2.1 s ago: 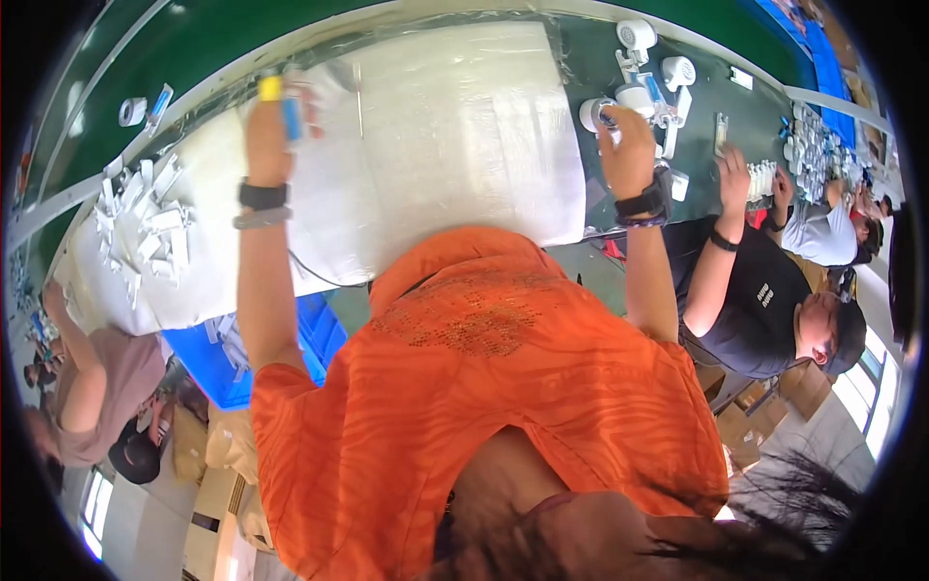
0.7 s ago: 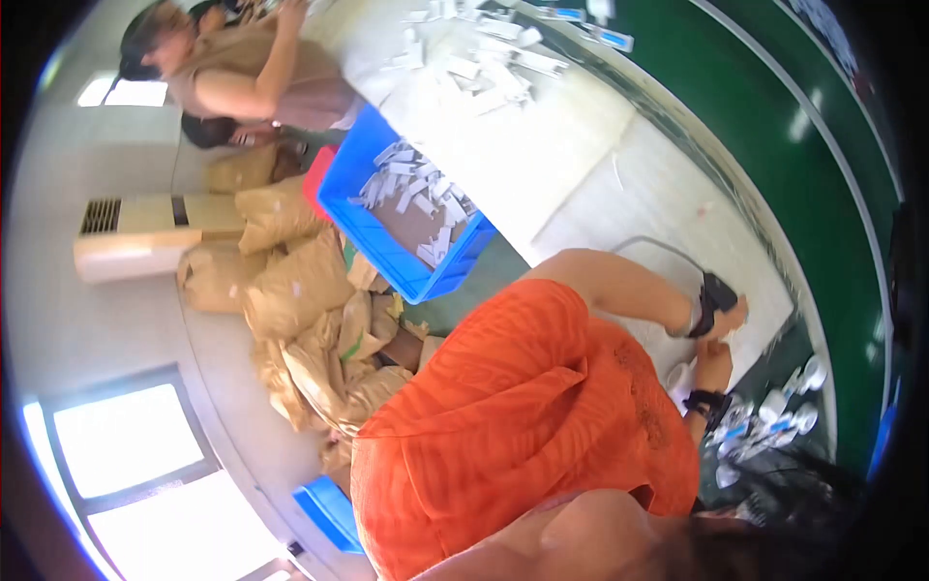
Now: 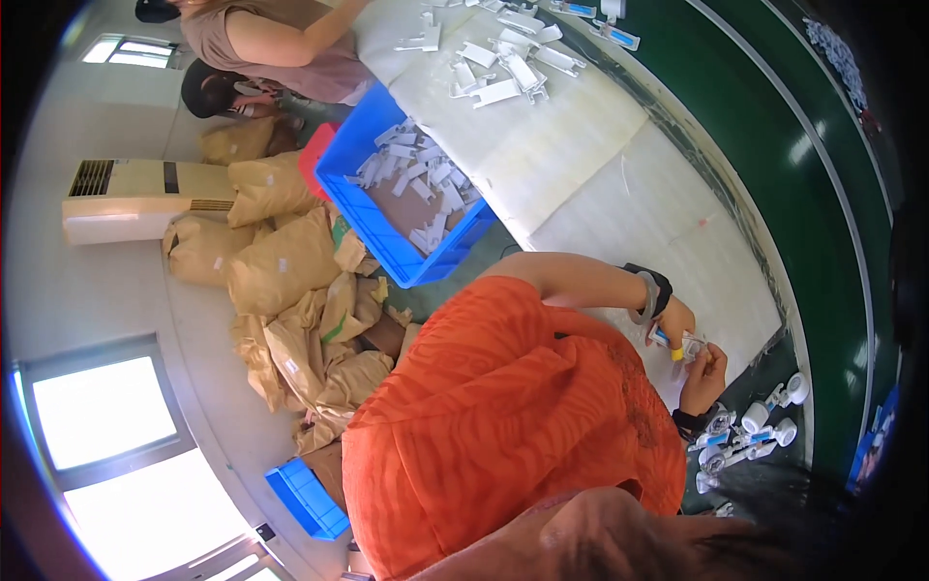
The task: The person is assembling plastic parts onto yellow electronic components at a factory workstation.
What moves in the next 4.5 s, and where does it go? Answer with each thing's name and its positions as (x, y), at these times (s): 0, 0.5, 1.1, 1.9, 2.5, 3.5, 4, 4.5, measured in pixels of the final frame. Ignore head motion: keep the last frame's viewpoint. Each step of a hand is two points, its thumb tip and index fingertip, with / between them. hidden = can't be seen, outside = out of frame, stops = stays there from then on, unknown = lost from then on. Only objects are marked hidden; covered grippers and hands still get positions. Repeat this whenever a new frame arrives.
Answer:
white mini fan assembly with blue battery: (682, 349) (702, 349) (737, 373) (734, 374) (733, 370) (725, 367) (718, 374) (714, 376)
left hand: (675, 355)/(676, 351) (710, 331)/(706, 340) (696, 363)/(717, 367) (702, 381)/(714, 370) (705, 366)/(706, 361) (691, 367)/(704, 363) (685, 376)/(699, 372) (682, 379)/(698, 374)
right hand: (704, 350)/(706, 345) (706, 368)/(711, 365) (698, 383)/(711, 381) (702, 384)/(715, 382) (700, 378)/(712, 378) (691, 379)/(702, 380) (690, 388)/(700, 385) (686, 390)/(697, 387)

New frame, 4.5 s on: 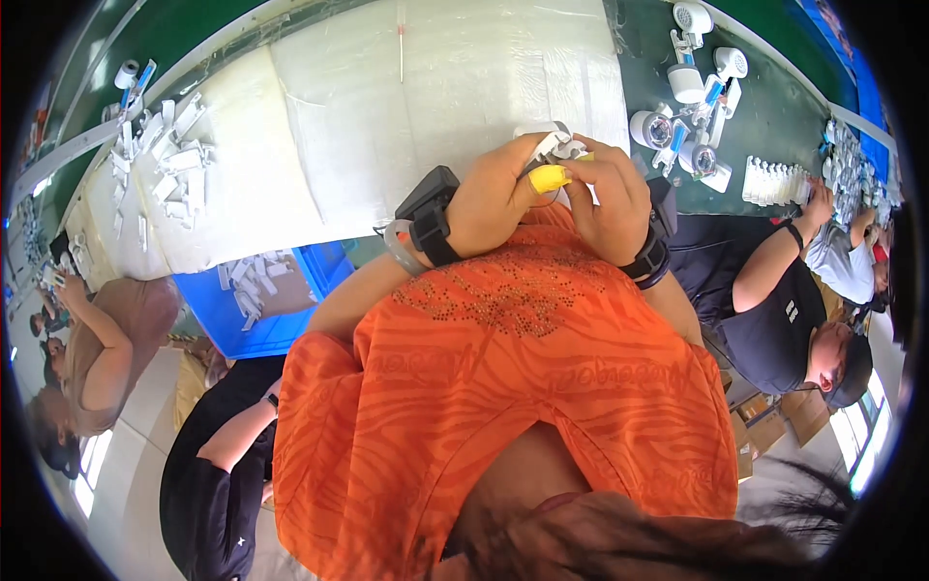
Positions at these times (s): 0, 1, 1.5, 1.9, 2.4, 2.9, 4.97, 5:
white mini fan assembly with blue battery: (553, 150) outside (125, 7) stops
white mini fan assembly with blue battery: (690, 26) (690, 26) (695, 28) (585, 57) (574, 135) (555, 137) (579, 138) (579, 138)
left hand: (546, 173)/(561, 143) (224, 12)/(247, 2) (314, 32)/(330, 26) (550, 94)/(544, 13) (545, 155)/(552, 133) (537, 126)/(555, 111) (546, 168)/(571, 127) (546, 168)/(572, 128)
right hand: (568, 173)/(570, 163) (703, 85)/(710, 74) (693, 55)/(697, 50) (613, 83)/(619, 73) (572, 166)/(574, 152) (575, 174)/(579, 156) (572, 166)/(578, 154) (572, 165)/(578, 153)

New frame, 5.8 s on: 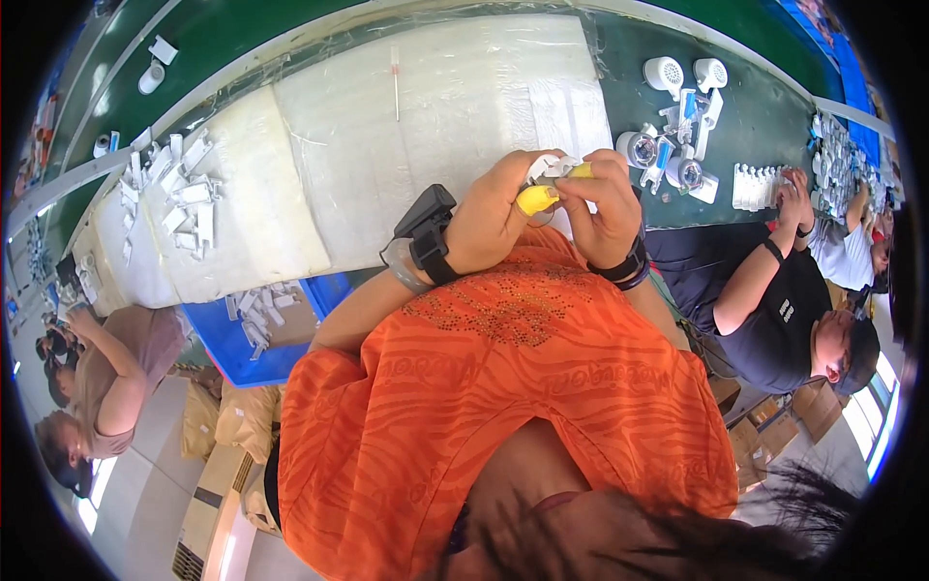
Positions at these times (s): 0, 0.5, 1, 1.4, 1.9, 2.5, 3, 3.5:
white mini fan assembly with blue battery: (547, 174) (526, 164) outside stops
white mini fan assembly with blue battery: (637, 148) (637, 148) (625, 141) (633, 128) (545, 168) (542, 159) (549, 152) (554, 152)
left hand: (540, 186)/(558, 158) (492, 150)/(504, 136) (248, 49)/(265, 37) (419, 89)/(431, 71) (533, 189)/(533, 148) (526, 147)/(539, 136) (531, 178)/(551, 144) (533, 183)/(554, 147)
right hand: (561, 189)/(561, 182) (545, 166)/(548, 153) (645, 122)/(653, 144) (625, 129)/(631, 123) (563, 189)/(561, 159) (566, 173)/(574, 162) (560, 180)/(564, 169) (558, 182)/(563, 171)

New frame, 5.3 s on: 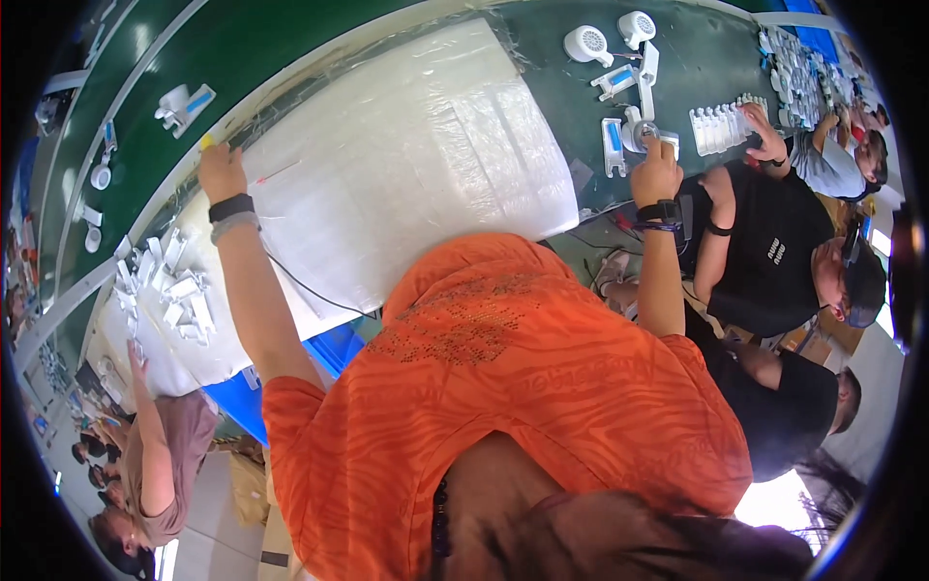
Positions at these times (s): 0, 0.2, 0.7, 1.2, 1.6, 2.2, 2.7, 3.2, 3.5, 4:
white mini fan assembly with blue battery: (647, 141) (656, 151) (638, 156) (491, 202) (483, 192) (472, 187) (483, 178) (495, 171) stops
left hand: (233, 150)/(229, 146) (293, 114)/(294, 100) (375, 139)/(386, 125) (477, 189)/(462, 123) (502, 187)/(503, 132) (466, 168)/(482, 155) (472, 190)/(489, 155) (481, 202)/(500, 165) (485, 202)/(499, 174) (498, 211)/(502, 170)
right hand: (646, 161)/(649, 141) (665, 175)/(663, 154) (640, 153)/(648, 143) (515, 182)/(493, 178) (497, 245)/(486, 251) (512, 182)/(517, 171) (511, 186)/(514, 179) (513, 193)/(512, 185) stops

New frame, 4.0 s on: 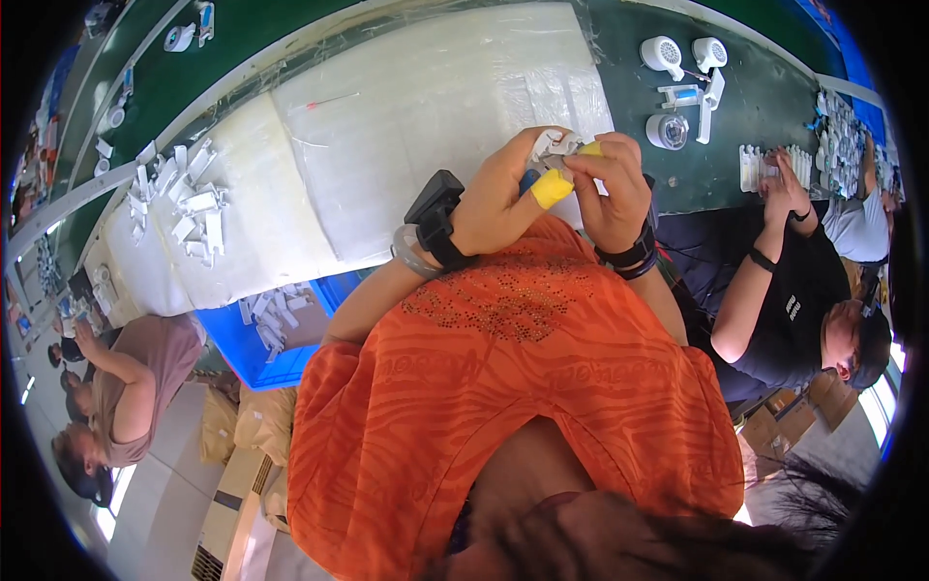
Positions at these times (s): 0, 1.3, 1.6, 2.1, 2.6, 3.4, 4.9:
white mini fan assembly with blue battery: (552, 151) outside stops
white mini fan assembly with blue battery: (668, 126) (668, 126) (666, 138) (588, 130) (508, 207) (509, 189) (515, 146)
left hand: (556, 182)/(565, 142) (285, 3)/outside (388, 57)/(395, 46) (564, 154)/(564, 95) (521, 156)/(531, 147) (525, 172)/(514, 145) (519, 167)/(543, 139)
right hand: (569, 171)/(571, 159) (657, 112)/(682, 109) (643, 142)/(662, 124) (613, 143)/(605, 126) (568, 213)/(559, 198) (569, 167)/(566, 149) (555, 161)/(556, 151)

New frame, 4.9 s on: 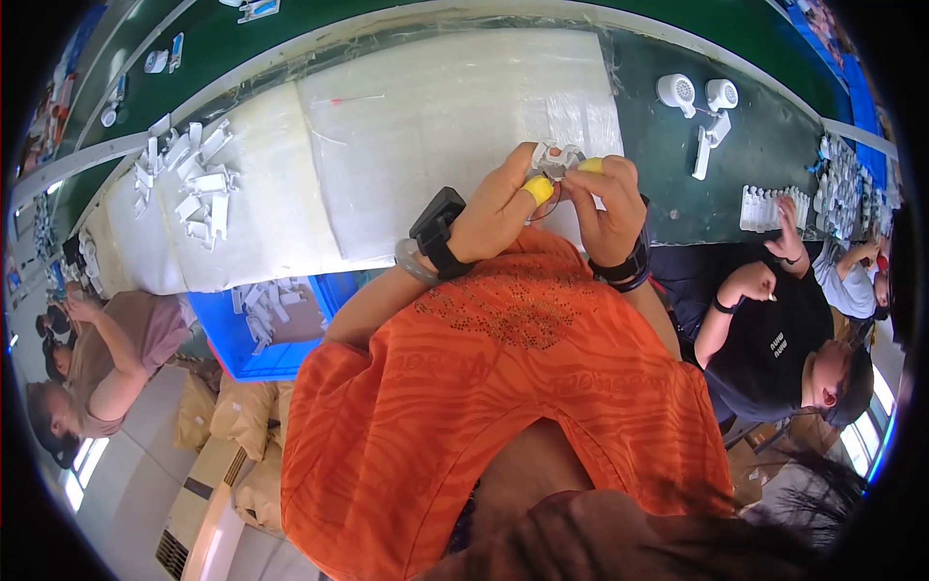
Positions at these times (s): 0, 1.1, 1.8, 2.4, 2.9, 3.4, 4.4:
white mini fan assembly with blue battery: (552, 166) (560, 167) (556, 168) (560, 171) (541, 148) (272, 22) outside
white mini fan assembly with blue battery: (675, 92) (675, 92) (675, 92) (675, 92) (675, 92) (665, 84) (561, 206)
white mini fan assembly with blue battery: (721, 97) (721, 97) (721, 97) (721, 97) (721, 97) (721, 97) (603, 130)
left hand: (536, 186)/(561, 162) (539, 189)/(561, 165) (548, 190)/(562, 155) (546, 185)/(564, 165) (491, 126)/(508, 125) (300, 45)/(306, 29) (548, 204)/(562, 160)
right hand: (570, 184)/(572, 175) (569, 185)/(570, 178) (564, 187)/(567, 178) (567, 186)/(569, 181) (595, 156)/(606, 142) (705, 111)/(696, 110) (564, 183)/(559, 190)

